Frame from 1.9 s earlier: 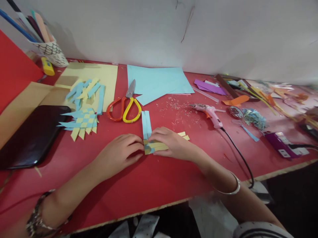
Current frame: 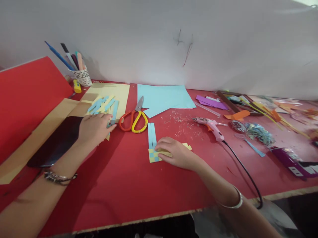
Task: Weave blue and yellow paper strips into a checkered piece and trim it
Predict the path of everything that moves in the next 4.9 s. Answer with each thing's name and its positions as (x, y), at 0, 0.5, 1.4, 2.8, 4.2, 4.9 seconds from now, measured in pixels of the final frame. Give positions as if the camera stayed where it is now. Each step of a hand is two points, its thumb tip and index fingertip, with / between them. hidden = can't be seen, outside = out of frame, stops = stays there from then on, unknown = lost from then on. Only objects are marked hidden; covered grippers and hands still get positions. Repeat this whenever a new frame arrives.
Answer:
partly woven blue and yellow paper piece: (155, 153) (155, 153) (155, 153) (155, 153) (146, 167) (148, 167)
long folded blue paper strip: (115, 111) (115, 111) (177, 156) (171, 132) (165, 141) (164, 141)
left hand: (115, 122)/(111, 119) (107, 113)/(108, 114) (144, 129)/(150, 133) (148, 165)/(156, 160) (145, 175)/(144, 170) (145, 158)/(144, 167)
right hand: (158, 154)/(154, 153) (160, 149)/(157, 152) (171, 159)/(170, 160) (174, 129)/(166, 130) (173, 153)/(167, 152) (172, 160)/(177, 148)

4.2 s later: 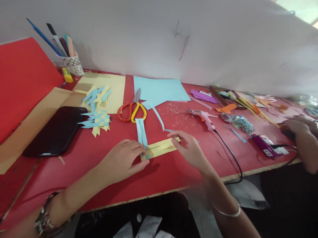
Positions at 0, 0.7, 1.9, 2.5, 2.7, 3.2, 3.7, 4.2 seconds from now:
left hand: (148, 159)/(146, 156) (148, 144)/(145, 153) (143, 145)/(143, 153) (144, 149)/(145, 153) stops
right hand: (173, 139)/(167, 139) (171, 146)/(175, 136) (157, 158)/(166, 145) (151, 157)/(156, 133) (151, 151)/(159, 127) (153, 150)/(144, 140) (170, 143)/(164, 141) (153, 145)/(150, 138)

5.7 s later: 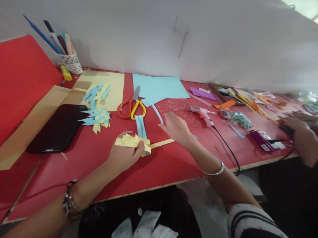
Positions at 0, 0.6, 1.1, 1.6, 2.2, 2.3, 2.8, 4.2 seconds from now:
long folded blue paper strip: (162, 123) (188, 82) (157, 152) (155, 154) (159, 164) (158, 164) (157, 166) (156, 168)
left hand: (141, 140)/(141, 149) (142, 139)/(141, 147) (142, 139)/(140, 148) (143, 140)/(144, 144) (143, 140)/(147, 142) (143, 140)/(146, 142) (144, 139)/(142, 145) unknown
right hand: (161, 124)/(163, 121) (182, 106)/(182, 107) (159, 158)/(157, 159) (158, 158)/(156, 162) (160, 161)/(153, 166) (160, 161)/(153, 166) (159, 161)/(152, 165) (158, 163)/(152, 167)

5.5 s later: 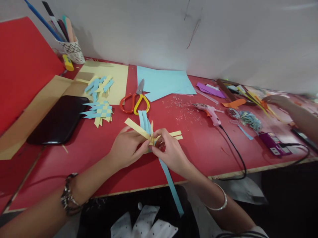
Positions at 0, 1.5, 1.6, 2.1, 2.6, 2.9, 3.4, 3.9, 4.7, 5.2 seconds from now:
long folded blue paper strip: (164, 165) (163, 164) (163, 164) (162, 164) (166, 164) (163, 164) (155, 157) (155, 140) (154, 137) (154, 137)
right hand: (152, 146)/(154, 141) (183, 136)/(187, 124) (187, 136)/(189, 126) (167, 165)/(157, 154) (159, 160)/(153, 152) (163, 156)/(156, 155) (160, 155)/(159, 157) (157, 148)/(162, 148) (162, 145)/(161, 137) (168, 143)/(167, 139)

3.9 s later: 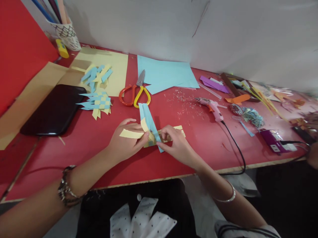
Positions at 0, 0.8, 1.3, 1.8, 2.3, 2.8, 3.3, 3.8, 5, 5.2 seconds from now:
left hand: (147, 131)/(141, 143) (146, 130)/(146, 139) (148, 131)/(145, 142) (146, 132)/(146, 141) (147, 131)/(148, 137) (148, 131)/(149, 136) (151, 137)/(151, 134) (149, 136)/(147, 140) (148, 134)/(145, 141) (148, 135)/(145, 142)
right hand: (158, 142)/(163, 142) (163, 140)/(162, 131) (169, 138)/(168, 133) (171, 135)/(174, 128) (177, 133)/(180, 124) (174, 131)/(177, 122) (164, 132)/(168, 113) (151, 135)/(147, 113) (152, 132)/(146, 139) (145, 133)/(140, 134)

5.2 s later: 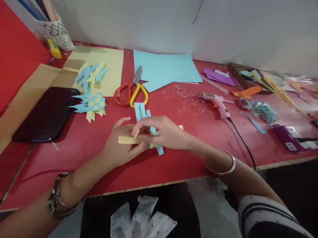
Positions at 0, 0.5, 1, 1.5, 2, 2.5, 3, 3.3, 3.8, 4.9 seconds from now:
left hand: (144, 138)/(142, 145) (141, 129)/(148, 136) (140, 127)/(147, 136) (140, 127)/(147, 135) (139, 126)/(145, 135) (140, 127)/(146, 136) (140, 127)/(145, 137) (137, 126)/(146, 134) (141, 133)/(144, 138) (141, 142)/(144, 142)
right hand: (139, 136)/(134, 138) (154, 131)/(153, 117) (156, 136)/(149, 119) (153, 138)/(148, 121) (154, 137)/(148, 122) (157, 135)/(149, 124) (158, 138)/(150, 121) (158, 138)/(149, 123) (159, 139)/(148, 123) (157, 140)/(148, 109)

